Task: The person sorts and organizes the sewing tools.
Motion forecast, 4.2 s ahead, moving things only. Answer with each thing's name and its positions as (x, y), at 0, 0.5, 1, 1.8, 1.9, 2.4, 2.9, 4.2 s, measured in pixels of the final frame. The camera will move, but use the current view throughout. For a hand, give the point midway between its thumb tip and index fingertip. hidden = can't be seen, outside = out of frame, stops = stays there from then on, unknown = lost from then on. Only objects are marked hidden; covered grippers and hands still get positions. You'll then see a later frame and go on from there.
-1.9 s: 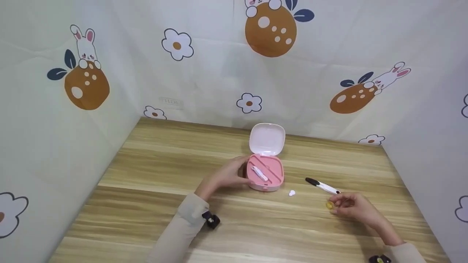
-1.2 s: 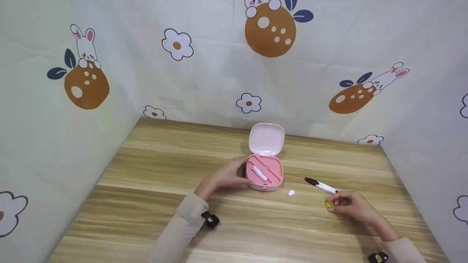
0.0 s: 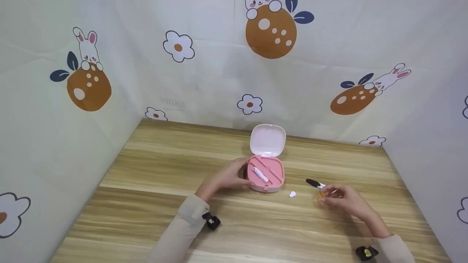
gold thimble ring: (322, 194) (312, 189) (303, 185) (289, 179) (288, 178) (280, 175) (274, 174) (261, 171)
right hand: (318, 199) (309, 193) (299, 188) (287, 183) (285, 182) (277, 179) (270, 177) (260, 175)

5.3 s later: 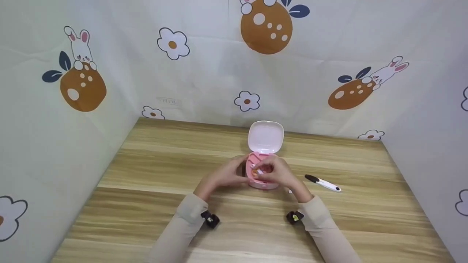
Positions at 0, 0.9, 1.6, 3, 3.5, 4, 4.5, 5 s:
right hand: (254, 176) (255, 175) (265, 172) (307, 178) (311, 178) (314, 179) (314, 181) (313, 183)

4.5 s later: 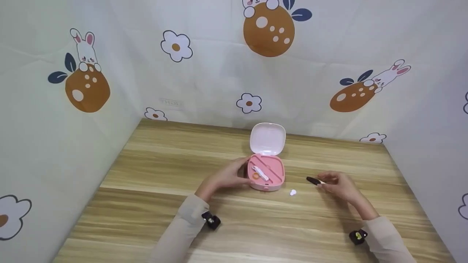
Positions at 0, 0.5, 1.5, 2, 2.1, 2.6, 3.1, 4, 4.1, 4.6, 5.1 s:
white seam ripper with black cap: (323, 183) (324, 184) (322, 182) (317, 178) (315, 177) (310, 173) (302, 169) (291, 167) (290, 166) (284, 166) (278, 165)
right hand: (315, 184) (315, 185) (315, 182) (309, 177) (308, 177) (303, 173) (294, 170) (284, 168) (283, 168) (278, 166) (272, 165)

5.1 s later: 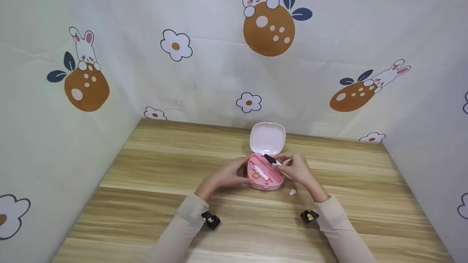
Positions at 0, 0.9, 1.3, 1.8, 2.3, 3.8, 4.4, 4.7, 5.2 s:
white seam ripper with black cap: (278, 164) (270, 164) (268, 165) (267, 166) stops
right hand: (272, 165) (262, 165) (260, 166) (260, 166) (259, 166) (264, 168) stops

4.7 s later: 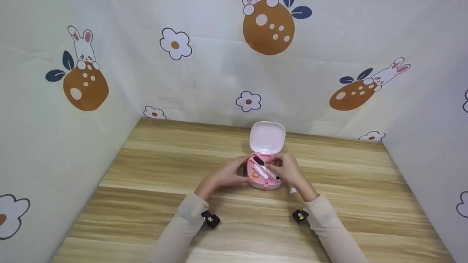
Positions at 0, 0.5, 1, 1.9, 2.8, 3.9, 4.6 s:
right hand: (264, 167) (266, 168) (274, 171) (289, 181) (290, 193) stops

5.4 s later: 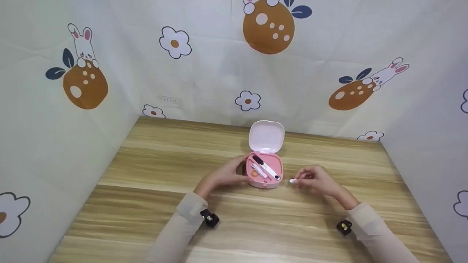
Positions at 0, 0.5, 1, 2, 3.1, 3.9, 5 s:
small white needle threader: (293, 180) (294, 178) (291, 172) (282, 162) (276, 163) stops
left hand: (249, 168) (250, 168) (250, 168) (249, 168) (249, 168) (248, 165) (251, 136)
right hand: (292, 183) (294, 180) (291, 175) (282, 165) (276, 165) (280, 161) (280, 136)

